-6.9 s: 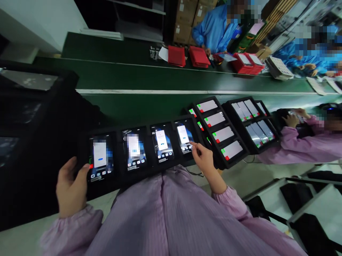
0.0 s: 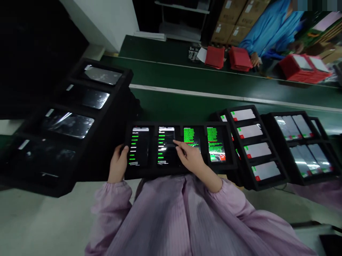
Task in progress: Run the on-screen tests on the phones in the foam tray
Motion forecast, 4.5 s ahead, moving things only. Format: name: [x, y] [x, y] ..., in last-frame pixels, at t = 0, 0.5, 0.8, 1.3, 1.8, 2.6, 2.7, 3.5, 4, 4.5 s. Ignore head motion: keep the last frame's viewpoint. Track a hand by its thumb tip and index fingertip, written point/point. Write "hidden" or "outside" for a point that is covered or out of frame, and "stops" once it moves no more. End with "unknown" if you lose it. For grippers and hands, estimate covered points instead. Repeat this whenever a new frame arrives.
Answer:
left hand: [124, 144]/[125, 144] [130, 138]/[127, 139] [127, 146]/[126, 144] [127, 152]/[125, 147] [128, 152]/[124, 148] [131, 158]/[125, 148] [130, 157]/[125, 148] stops
right hand: [175, 147]/[170, 142] [210, 159]/[206, 166] [204, 167]/[201, 173] [208, 165]/[204, 169] [214, 163]/[208, 162] [164, 169]/[161, 167] [175, 168]/[169, 168] [183, 170]/[180, 175] [173, 167]/[169, 168] [192, 166]/[186, 161]

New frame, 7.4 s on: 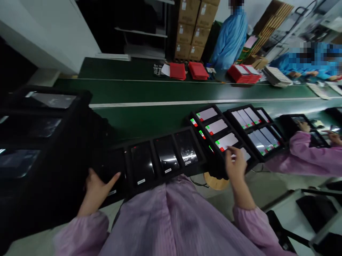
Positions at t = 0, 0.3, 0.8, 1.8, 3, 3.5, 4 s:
left hand: [113, 170]/[89, 165] [124, 168]/[96, 159] [121, 162]/[95, 155] [119, 163]/[95, 154] [103, 178]/[94, 173] [109, 185]/[101, 175] unknown
right hand: [223, 153]/[220, 151] [147, 173]/[147, 163] [139, 171]/[142, 156] [185, 149]/[186, 145] [195, 159]/[189, 157] [180, 157]/[176, 153] [148, 176]/[144, 172]

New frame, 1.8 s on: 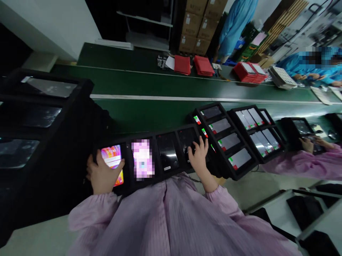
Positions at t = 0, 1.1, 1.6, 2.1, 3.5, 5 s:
left hand: [122, 157]/[97, 148] [105, 173]/[96, 166] [112, 179]/[103, 169] unknown
right hand: [188, 147]/[189, 143] [198, 157]/[192, 155] [183, 155]/[179, 150] [150, 172]/[147, 168] [150, 176]/[145, 173] [169, 165]/[164, 164]

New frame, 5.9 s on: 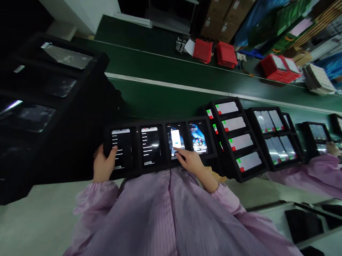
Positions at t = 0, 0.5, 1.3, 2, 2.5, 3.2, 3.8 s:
right hand: [175, 153]/[171, 150] [177, 149]/[173, 143] [184, 162]/[178, 161] [176, 152]/[172, 149] [183, 148]/[179, 144] [179, 149]/[175, 144] [204, 156]/[198, 155]

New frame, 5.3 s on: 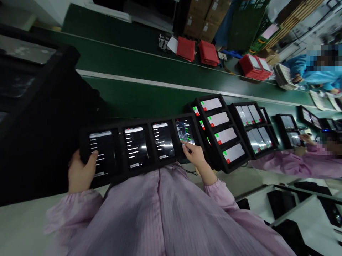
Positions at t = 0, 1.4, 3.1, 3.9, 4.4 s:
left hand: [94, 150]/[87, 147] [95, 149]/[89, 147] [87, 146]/[86, 144] stops
right hand: [183, 145]/[178, 142] [180, 131]/[177, 129] [168, 137]/[163, 136] [184, 132]/[181, 131] [173, 138]/[168, 137]

